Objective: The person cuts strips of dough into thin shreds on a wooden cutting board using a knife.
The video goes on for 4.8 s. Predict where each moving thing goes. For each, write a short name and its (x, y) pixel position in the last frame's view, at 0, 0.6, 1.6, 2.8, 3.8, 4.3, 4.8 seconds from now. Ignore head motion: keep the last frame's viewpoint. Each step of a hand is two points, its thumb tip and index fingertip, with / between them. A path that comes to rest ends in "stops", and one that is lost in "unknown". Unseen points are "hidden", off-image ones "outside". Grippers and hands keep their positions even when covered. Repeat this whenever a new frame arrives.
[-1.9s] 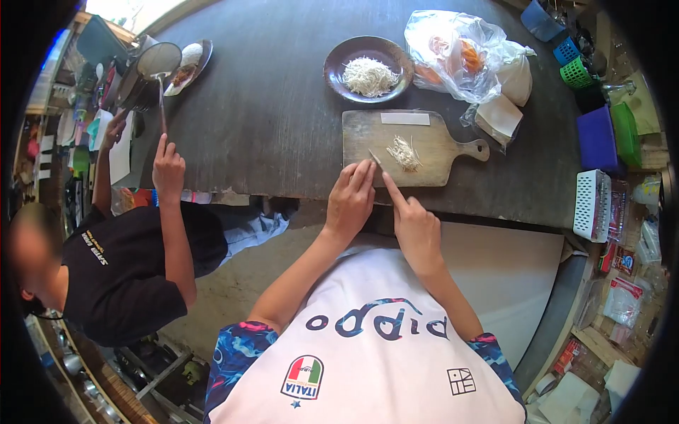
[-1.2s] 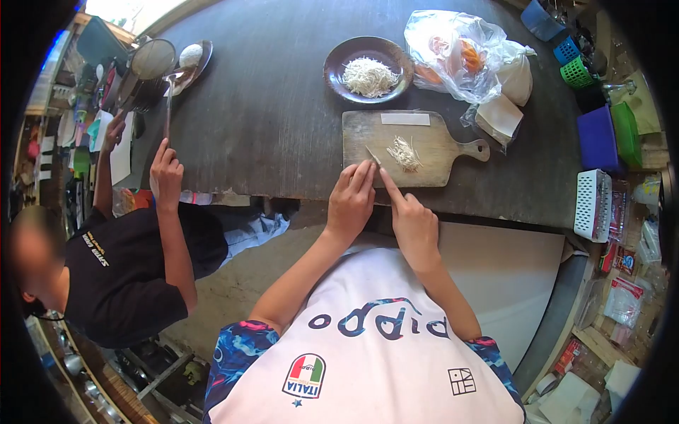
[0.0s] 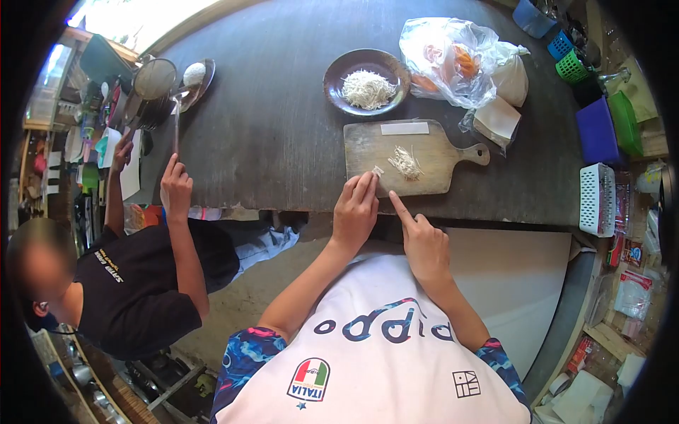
small kitchen knife: (385, 187) (385, 184) (383, 183) (376, 174) (376, 175) (380, 183) (376, 179)
right hand: (408, 226)/(393, 193) (410, 227)/(392, 192) (412, 226)/(391, 190) (402, 215)/(386, 183) stops

